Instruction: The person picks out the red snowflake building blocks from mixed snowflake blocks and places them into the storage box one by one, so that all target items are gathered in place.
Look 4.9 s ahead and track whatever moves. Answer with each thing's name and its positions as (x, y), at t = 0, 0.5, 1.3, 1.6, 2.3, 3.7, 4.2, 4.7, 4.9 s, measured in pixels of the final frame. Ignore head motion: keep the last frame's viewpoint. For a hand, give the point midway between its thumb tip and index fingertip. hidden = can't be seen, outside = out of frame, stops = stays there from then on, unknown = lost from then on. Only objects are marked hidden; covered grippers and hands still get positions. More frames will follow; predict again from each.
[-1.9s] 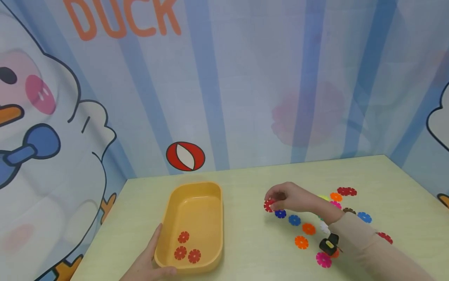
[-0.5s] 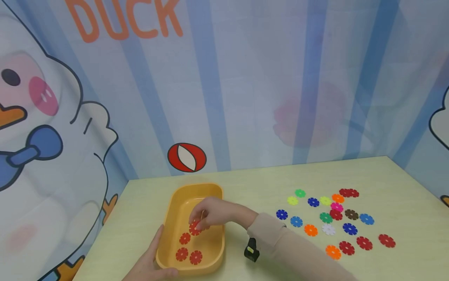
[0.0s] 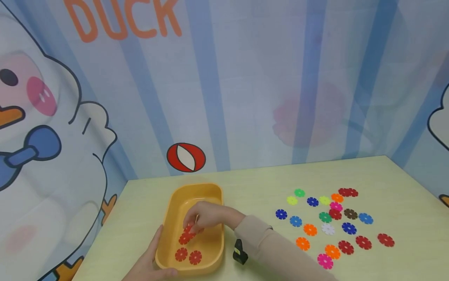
red snowflake block: (190, 231) (194, 239) stops
right hand: (192, 223) (194, 230) (196, 231) (196, 231) (206, 217) (318, 220) (327, 235) (329, 240) (330, 240)

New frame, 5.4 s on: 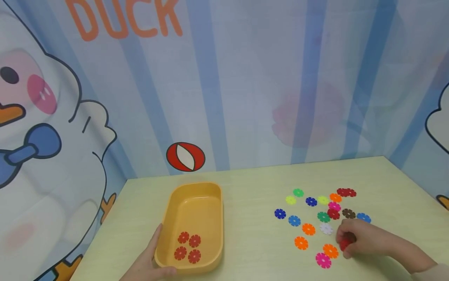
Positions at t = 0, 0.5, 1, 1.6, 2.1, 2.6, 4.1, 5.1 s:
red snowflake block: (346, 244) (348, 242) (329, 228) (287, 216) (249, 208) (212, 209) (183, 221) (187, 224)
right hand: (331, 240) (332, 240) (315, 228) (277, 214) (244, 206) (210, 206) (185, 214) (189, 215)

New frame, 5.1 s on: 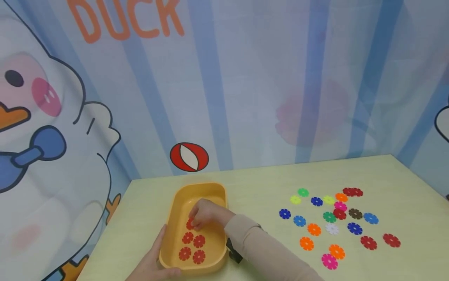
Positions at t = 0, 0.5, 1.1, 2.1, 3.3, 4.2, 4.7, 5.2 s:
red snowflake block: (340, 214) (340, 214) (340, 214) (340, 214) (339, 211) (340, 211) (338, 211) (328, 202)
right hand: (193, 216) (192, 216) (207, 193) (283, 184) (326, 207) (328, 210) (328, 206) (317, 195)

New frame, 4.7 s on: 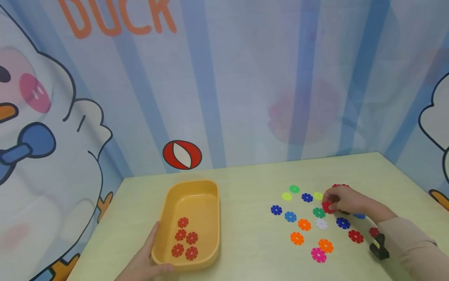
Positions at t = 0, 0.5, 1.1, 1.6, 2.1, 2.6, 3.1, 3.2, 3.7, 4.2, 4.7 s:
red snowflake block: (328, 207) (317, 198) (269, 191) (228, 197) (202, 203) (188, 215) (189, 223) (190, 223) (192, 224) stops
right hand: (318, 202) (308, 191) (263, 186) (226, 191) (202, 197) (190, 207) (190, 214) (190, 215) (192, 216) (193, 217) (192, 209)

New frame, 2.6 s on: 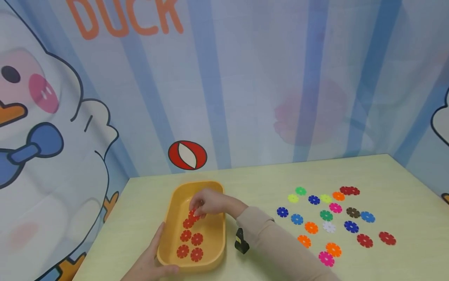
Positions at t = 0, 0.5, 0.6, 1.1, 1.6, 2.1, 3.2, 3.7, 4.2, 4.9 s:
red snowflake block: (194, 215) (195, 224) (195, 224) (197, 225) stops
right hand: (195, 207) (195, 215) (195, 215) (197, 217) (198, 218) (197, 210) (290, 212) (323, 219) (341, 227) (347, 232)

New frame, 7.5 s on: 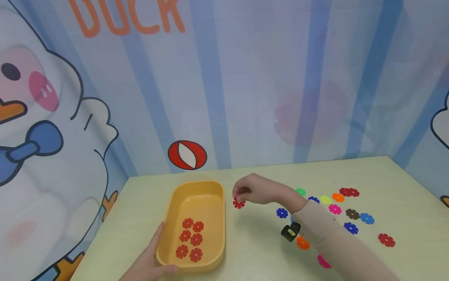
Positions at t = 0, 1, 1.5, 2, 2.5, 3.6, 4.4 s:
red snowflake block: (239, 202) (193, 206) (190, 206) (192, 212) stops
right hand: (235, 197) (194, 199) (192, 200) (194, 204) (196, 204) (202, 194) (255, 192)

